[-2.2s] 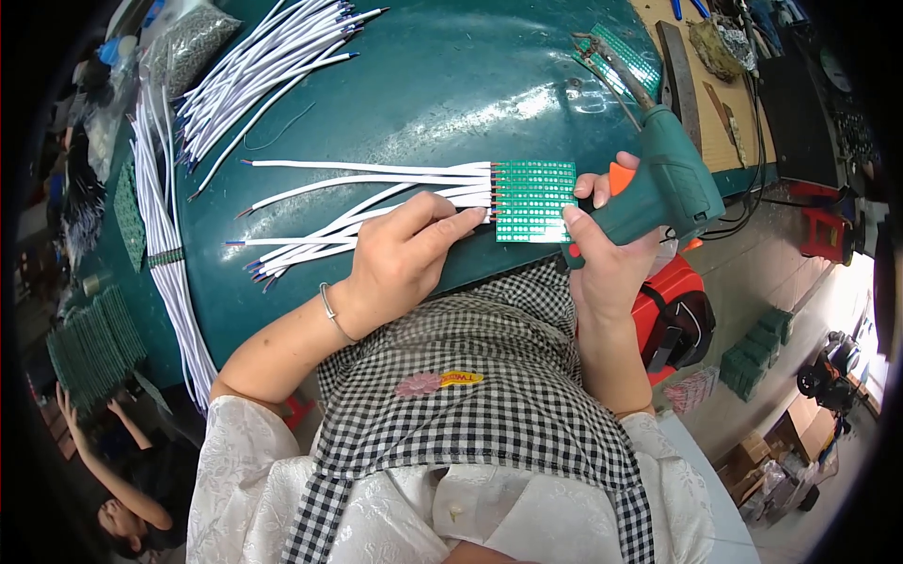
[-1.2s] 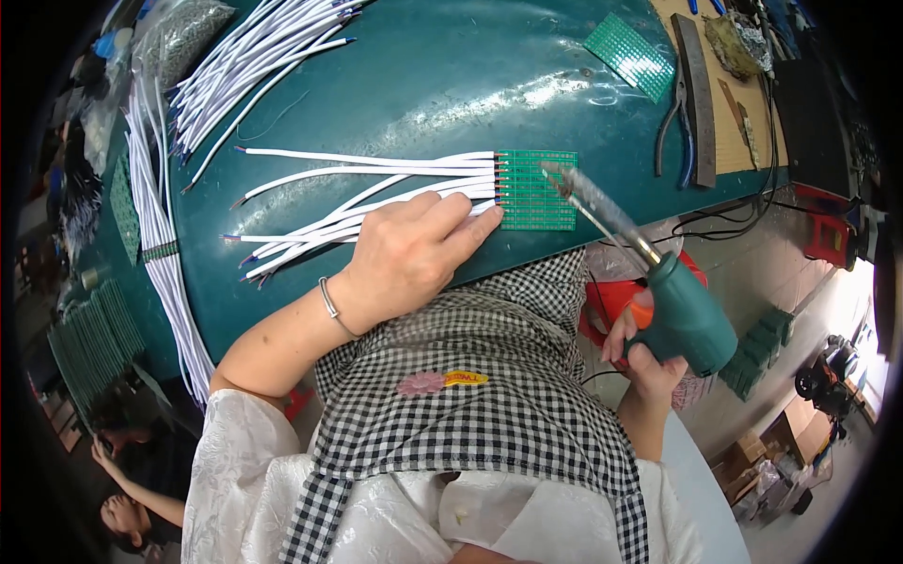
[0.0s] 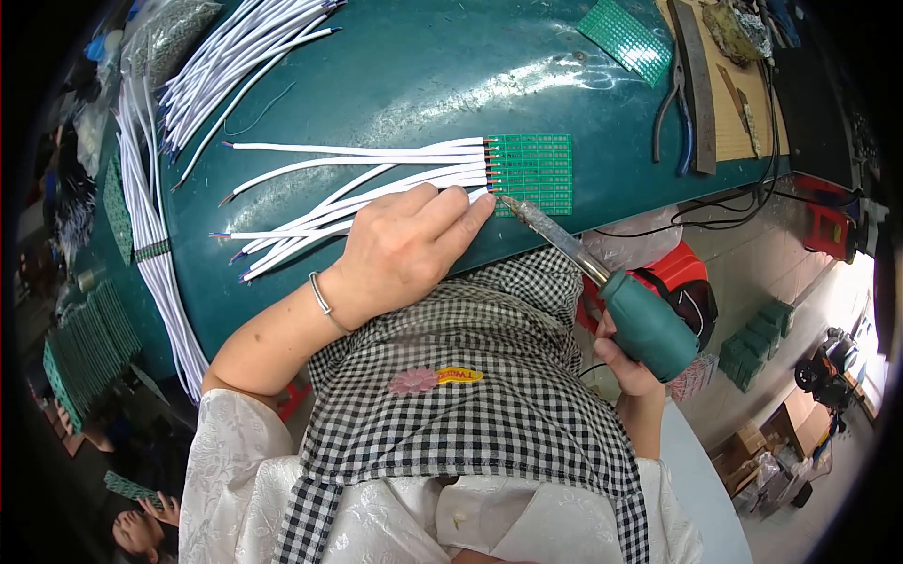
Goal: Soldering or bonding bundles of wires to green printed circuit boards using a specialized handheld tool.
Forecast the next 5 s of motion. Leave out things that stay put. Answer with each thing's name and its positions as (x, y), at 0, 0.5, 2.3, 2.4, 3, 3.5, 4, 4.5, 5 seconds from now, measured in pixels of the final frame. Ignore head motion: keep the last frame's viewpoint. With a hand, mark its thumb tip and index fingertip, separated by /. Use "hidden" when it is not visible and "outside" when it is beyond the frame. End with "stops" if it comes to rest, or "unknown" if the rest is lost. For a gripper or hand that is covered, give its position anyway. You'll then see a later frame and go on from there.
teal soldering gun: (632, 307) (660, 304) (652, 141) (653, 146) (670, 148) (671, 147) (671, 146) (677, 140) (678, 160)
green circuit board with attached white wires: (531, 175) (531, 175) (528, 191) (527, 193) (531, 197) (531, 199) (530, 199) (533, 188) (531, 181)
left hand: (460, 233)/(487, 200) (462, 233)/(487, 202) (424, 231)/(453, 211) (426, 235)/(454, 214) (430, 246)/(462, 221) (434, 246)/(460, 224) (439, 247)/(462, 225) (459, 228)/(475, 208) (458, 236)/(482, 211)
right hand: (591, 340)/(603, 321) (610, 346)/(627, 304) (560, 202)/(598, 142) (558, 205)/(598, 143) (560, 203)/(615, 141) (560, 204)/(617, 142) (562, 202)/(618, 143) (567, 189)/(621, 129) (572, 188)/(635, 144)

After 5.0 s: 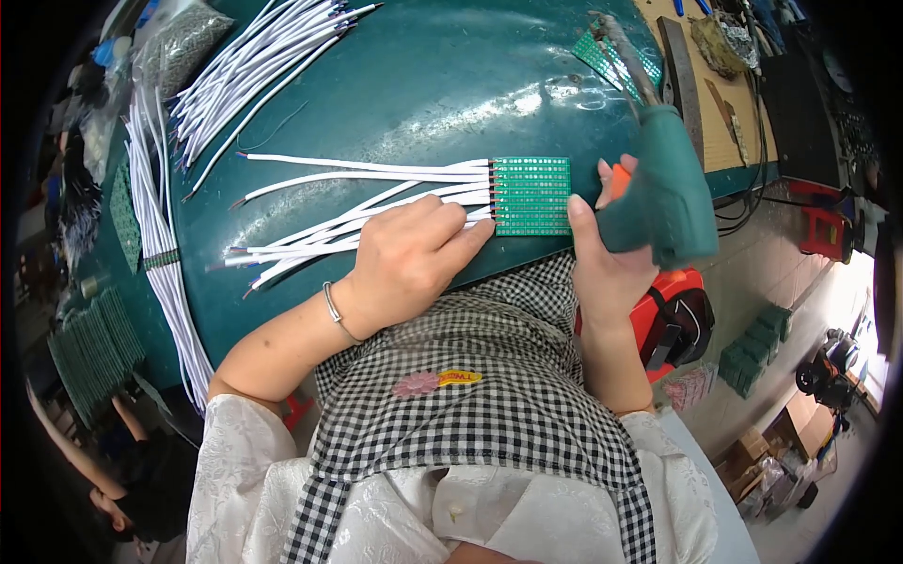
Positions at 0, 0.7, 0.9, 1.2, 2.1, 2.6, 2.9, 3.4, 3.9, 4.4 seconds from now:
teal soldering gun: (667, 172) (660, 245) (663, 303) (648, 312) (677, 308) (729, 241) (647, 166) (647, 158) (654, 141) (663, 159)
white wire with stripped ends: (253, 107) (253, 107) (253, 107) (253, 107) (253, 107) (253, 107) (253, 107) (267, 117) (345, 235) (347, 242)
white wire with stripped ends: (353, 245) (350, 244) (347, 234) (347, 231) (350, 230) (339, 234) (353, 228) stops
left hand: (463, 249)/(485, 225) (462, 249)/(486, 224) (461, 249)/(489, 222) (461, 246)/(483, 222) (466, 248)/(485, 224) (462, 252)/(479, 224) (421, 162)/(420, 151) (343, 70)/(337, 62) (423, 239)/(443, 226) (439, 253)/(462, 241)
right hand: (569, 202)/(627, 159) (585, 295)/(614, 233) (628, 363)/(642, 299) (610, 368)/(624, 327) (625, 361)/(642, 310) (649, 267)/(693, 218) (577, 222)/(611, 176) (568, 209)/(607, 159) (561, 213)/(607, 139) (565, 222)/(613, 152)

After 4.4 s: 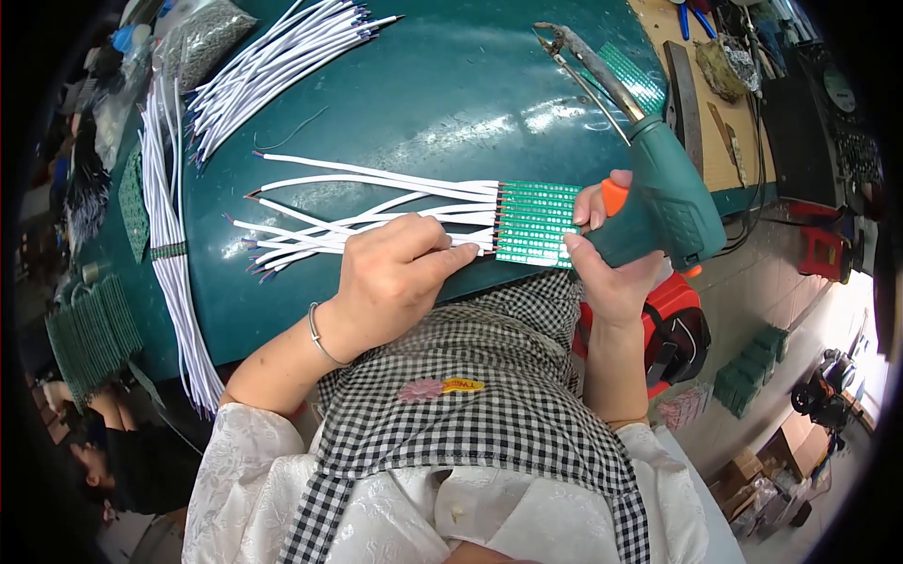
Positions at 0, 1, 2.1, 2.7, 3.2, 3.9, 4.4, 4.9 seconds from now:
teal soldering gun: (663, 178) (680, 180) (665, 281) (642, 336) (635, 341) (658, 335) (634, 337) (672, 323)
white wire with stripped ends: (358, 245) (368, 252) (373, 254) stops
left hand: (447, 261)/(470, 250) (463, 274)/(481, 253) (471, 261)/(495, 241) (465, 258)/(498, 239) (471, 258)/(497, 240) (474, 263)/(496, 241) stops
right hand: (568, 236)/(616, 170) (570, 233)/(627, 172) (601, 331)/(623, 265) (609, 380)/(614, 352) (599, 375)/(610, 352) (610, 374)/(622, 340) (597, 370)/(607, 345) (624, 372)/(641, 311)

